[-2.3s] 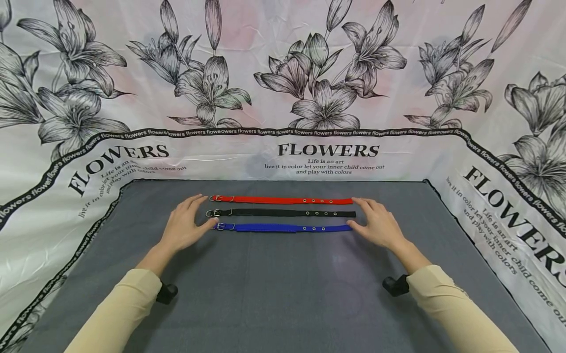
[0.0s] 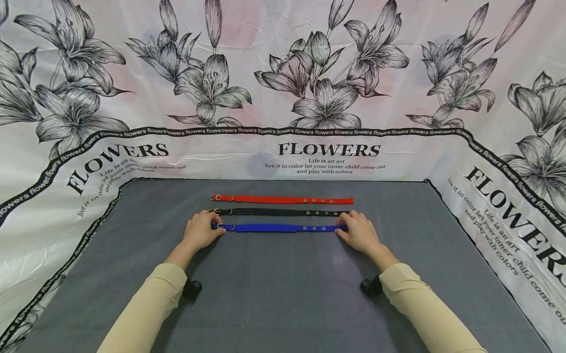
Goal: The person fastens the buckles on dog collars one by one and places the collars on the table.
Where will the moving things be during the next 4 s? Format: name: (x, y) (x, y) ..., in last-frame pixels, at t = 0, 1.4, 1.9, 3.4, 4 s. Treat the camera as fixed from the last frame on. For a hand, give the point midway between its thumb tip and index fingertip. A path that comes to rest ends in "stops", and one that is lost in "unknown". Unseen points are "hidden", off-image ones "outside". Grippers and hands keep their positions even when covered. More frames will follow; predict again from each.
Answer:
left hand: (229, 227) (224, 230) (222, 227) (235, 213) (243, 210)
right hand: (341, 227) (343, 225) (346, 223) (335, 209) (326, 205)

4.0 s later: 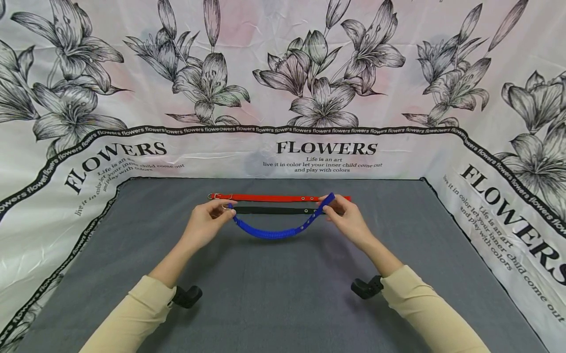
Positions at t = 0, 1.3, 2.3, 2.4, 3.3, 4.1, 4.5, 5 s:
blue dog collar: (279, 234) (282, 249) stops
left hand: (241, 208) (265, 203) (280, 209) (281, 209) (283, 213) (283, 211) (281, 210) (278, 205)
right hand: (324, 203) (305, 206) (292, 213) (292, 214) (292, 215) (290, 214) stops

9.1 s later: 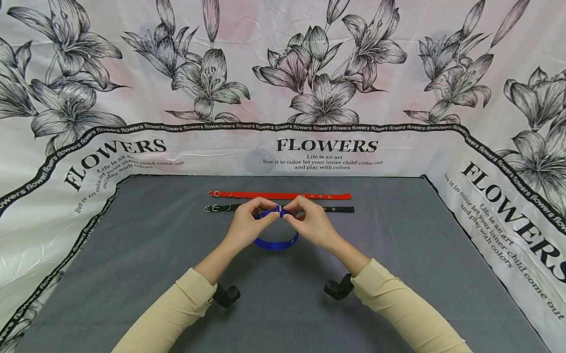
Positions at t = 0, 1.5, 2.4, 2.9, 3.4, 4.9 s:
left hand: (283, 210) (275, 200) (279, 200) (277, 199) (268, 193) (281, 204)

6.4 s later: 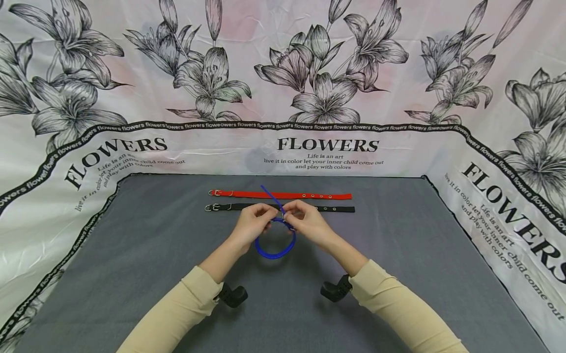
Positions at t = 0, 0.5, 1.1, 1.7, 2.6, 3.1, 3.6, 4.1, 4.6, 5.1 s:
right hand: (288, 212) (291, 207) (289, 207) (290, 214) (291, 202) (287, 202) (292, 204) (294, 213) (297, 219) (296, 222)

